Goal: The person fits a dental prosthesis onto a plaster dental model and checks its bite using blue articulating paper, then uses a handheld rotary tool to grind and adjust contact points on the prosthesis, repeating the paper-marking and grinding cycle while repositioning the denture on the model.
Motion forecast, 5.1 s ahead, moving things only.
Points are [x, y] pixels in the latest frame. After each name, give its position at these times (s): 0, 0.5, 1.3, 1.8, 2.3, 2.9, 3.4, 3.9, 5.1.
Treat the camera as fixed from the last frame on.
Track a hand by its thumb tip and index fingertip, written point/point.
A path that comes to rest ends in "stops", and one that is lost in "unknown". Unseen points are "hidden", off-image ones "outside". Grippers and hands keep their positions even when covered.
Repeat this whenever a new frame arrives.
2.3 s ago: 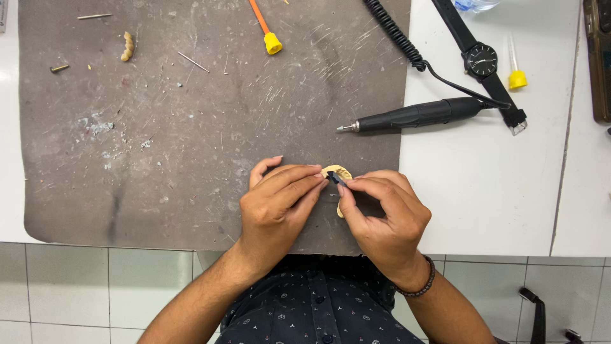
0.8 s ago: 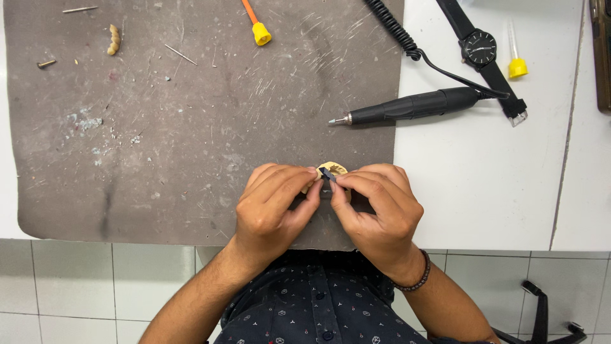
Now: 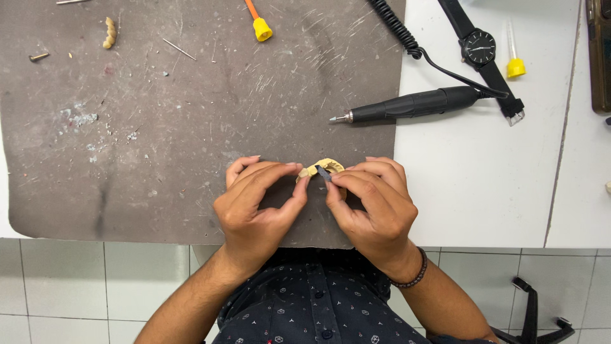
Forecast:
blue articulating paper strip: [324, 173] [322, 172] [337, 180] [346, 182] [349, 163] [354, 158] [344, 168] [341, 171] [332, 170]
small ivory dental prosthesis: [305, 173] [311, 172] hidden hidden [319, 183] [324, 182] [321, 178] [322, 179] [310, 171]
left hand: [305, 180]/[293, 168] [312, 184]/[303, 172] [323, 207]/[325, 199] [329, 199]/[336, 184] [324, 189]/[322, 164] [330, 187]/[328, 167] [328, 183]/[321, 162] [330, 185]/[322, 165] [315, 178]/[301, 163]
right hand: [328, 181]/[336, 178] [326, 179]/[336, 178] [345, 184]/[356, 182] [349, 191]/[349, 190] [344, 171]/[348, 165] [358, 167]/[356, 162] [353, 177]/[350, 169] [348, 178]/[348, 175] [334, 174]/[344, 173]

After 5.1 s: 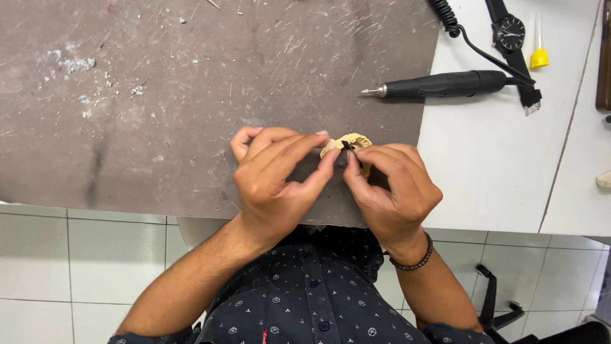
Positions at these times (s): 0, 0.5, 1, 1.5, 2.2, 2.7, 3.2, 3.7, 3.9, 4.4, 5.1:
small ivory dental prosthesis: [329, 146] [336, 146] hidden hidden [338, 146] [341, 160] stops
left hand: [333, 154]/[323, 136] [333, 162]/[335, 150] [335, 156]/[341, 140] [336, 156]/[336, 145] [334, 155]/[331, 147] [342, 170]/[336, 159] [342, 166]/[335, 154] stops
right hand: [349, 152]/[363, 151] [344, 153]/[356, 153] [344, 154]/[356, 151] [346, 152]/[357, 149] [348, 153]/[361, 153] [357, 159]/[372, 163] [355, 160]/[366, 163] [354, 162]/[364, 166] [352, 166]/[362, 168] [351, 163]/[363, 167] [350, 157]/[362, 155]

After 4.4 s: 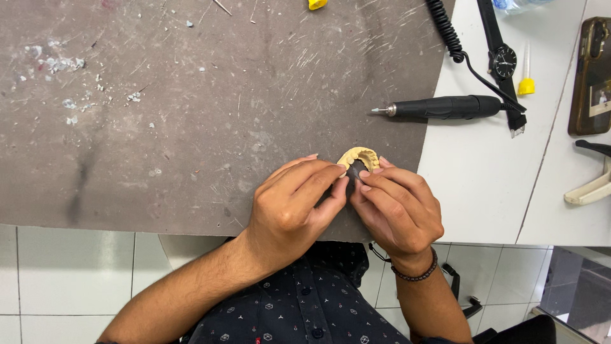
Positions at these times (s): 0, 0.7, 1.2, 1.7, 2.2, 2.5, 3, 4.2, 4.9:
yellow plaster dental arch model: [363, 153] [361, 152] [354, 151] [352, 149] [352, 156] [348, 171] [342, 176] [352, 180] [349, 178]
blue articulating paper strip: [356, 168] [351, 166] [342, 163] [340, 161] [337, 166] [333, 172] [334, 173] [343, 181] [339, 179]
small ivory dental prosthesis: [343, 173] [342, 171] [337, 167] [335, 162] hidden hidden hidden hidden hidden
left hand: [343, 180]/[341, 170] [344, 180]/[340, 169] [337, 173]/[335, 161] [336, 177]/[337, 167] [328, 171]/[330, 159] [323, 174]/[330, 159] [321, 174]/[326, 162] [334, 181]/[348, 160] [330, 183]/[355, 146]
right hand: [351, 177]/[365, 182] [350, 170]/[364, 171] [346, 167]/[356, 165] [347, 164]/[356, 161] [356, 159]/[366, 152] [351, 178]/[353, 162] [343, 171]/[349, 162] [351, 192]/[351, 168] [350, 184]/[347, 158]

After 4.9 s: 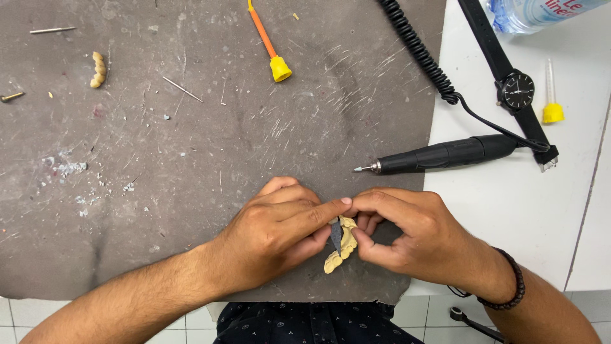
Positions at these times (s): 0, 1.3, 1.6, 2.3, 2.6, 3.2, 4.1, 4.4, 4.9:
yellow plaster dental arch model: [348, 231] [347, 228] [346, 228] [345, 225] [345, 225] [342, 199] [341, 173] stops
blue articulating paper strip: [336, 235] [336, 237] [336, 238] [335, 237] [340, 235] [330, 219] stops
left hand: [329, 237]/[348, 202] [326, 240]/[344, 197] [325, 237]/[344, 206] [325, 235]/[342, 203] [330, 229]/[344, 202] [315, 203]/[328, 180] [312, 179]/[321, 166] stops
right hand: [353, 234]/[346, 210] [352, 233]/[349, 213] [349, 234]/[347, 213] [347, 227]/[348, 210] [344, 227]/[347, 216] [333, 219]/[336, 189] [336, 189]/[338, 169] stops

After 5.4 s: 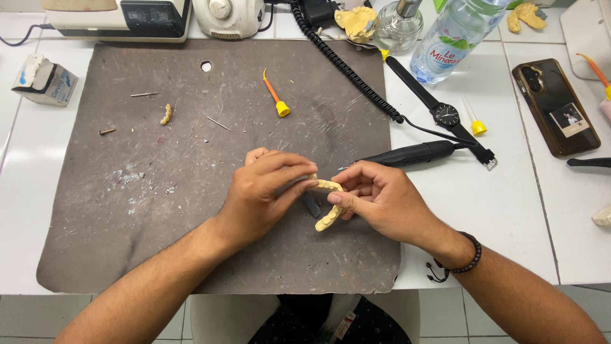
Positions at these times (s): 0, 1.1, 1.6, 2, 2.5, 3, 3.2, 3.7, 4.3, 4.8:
small ivory dental prosthesis: [312, 177] [319, 181] [337, 213] [334, 211] [342, 222] [346, 224] stops
black handheld rotary tool: [405, 156] [392, 188] [392, 216] [386, 216] [389, 207] [408, 199] [407, 198] [408, 201] [408, 202] [404, 204]
left hand: [310, 186]/[313, 172] [311, 182]/[326, 184] [328, 218]/[345, 208] [331, 223]/[335, 207] [339, 236]/[339, 221] [338, 236]/[342, 223] [337, 235]/[342, 225] [337, 237]/[342, 226] [338, 238]/[343, 226] [340, 240]/[344, 230]
right hand: [333, 198]/[332, 187] [355, 180]/[367, 171] [342, 215]/[351, 200] [346, 214]/[357, 205] [360, 224]/[361, 209] [331, 249]/[391, 222] [331, 248]/[389, 222] [331, 249]/[391, 224] [332, 251]/[390, 225] [330, 253]/[388, 230]

